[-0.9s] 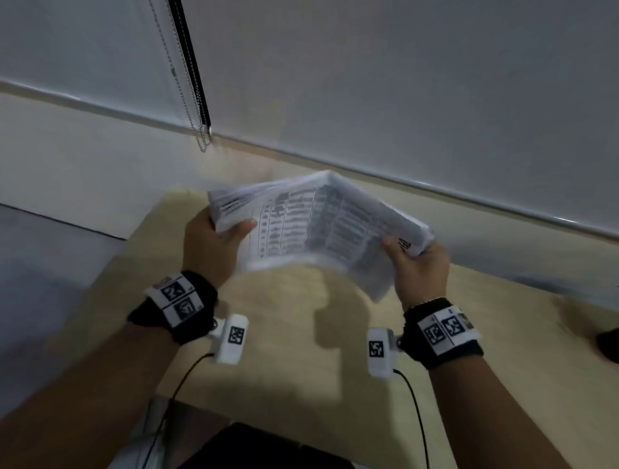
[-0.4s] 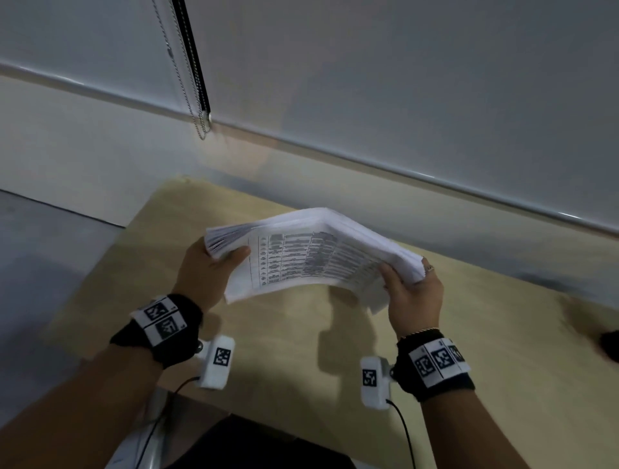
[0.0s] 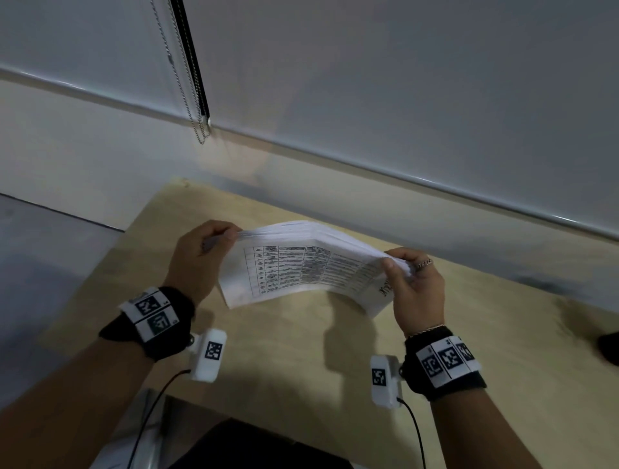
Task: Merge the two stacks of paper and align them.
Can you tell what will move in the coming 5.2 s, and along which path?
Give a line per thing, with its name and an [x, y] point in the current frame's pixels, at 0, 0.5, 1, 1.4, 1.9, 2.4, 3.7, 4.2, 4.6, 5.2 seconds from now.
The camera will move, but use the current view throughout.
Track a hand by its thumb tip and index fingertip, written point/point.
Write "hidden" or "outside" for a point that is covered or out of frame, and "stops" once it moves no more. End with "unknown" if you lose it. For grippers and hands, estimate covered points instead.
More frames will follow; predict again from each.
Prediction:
stack of printed white paper: [311, 261] [307, 263] [308, 267] [313, 273] [332, 226] [326, 244] [321, 240] [306, 298] [308, 301] [326, 243]
left hand: [234, 233]/[239, 235] [251, 244]/[254, 229] [253, 253]/[254, 241] [281, 262]/[278, 233] [293, 220]/[287, 218] [292, 258]/[273, 229] [279, 227]/[270, 210] [277, 265]/[276, 262] [272, 281]/[261, 270] [273, 255]/[265, 239]
right hand: [386, 260]/[389, 255] [373, 262]/[381, 243] [368, 270]/[373, 252] [377, 271]/[380, 267] [383, 234]/[471, 209] [356, 255]/[369, 242] [351, 260]/[355, 252] [339, 288]/[354, 265] [349, 306]/[355, 296] [365, 270]/[369, 261]

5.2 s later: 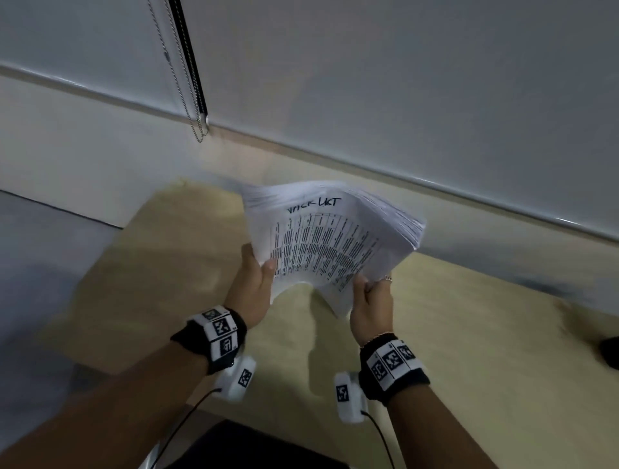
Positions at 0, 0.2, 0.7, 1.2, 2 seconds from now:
stack of printed white paper: [324, 244] [324, 235] [304, 299] [262, 273] [238, 258]
left hand: [270, 255]/[262, 239] [267, 243]/[263, 238] [266, 291]/[264, 273] [212, 281]/[213, 275] [178, 268]/[186, 256]
right hand: [362, 272]/[367, 262] [363, 273]/[369, 264] [350, 315]/[351, 299] [301, 292]/[300, 287] [281, 280]/[284, 280]

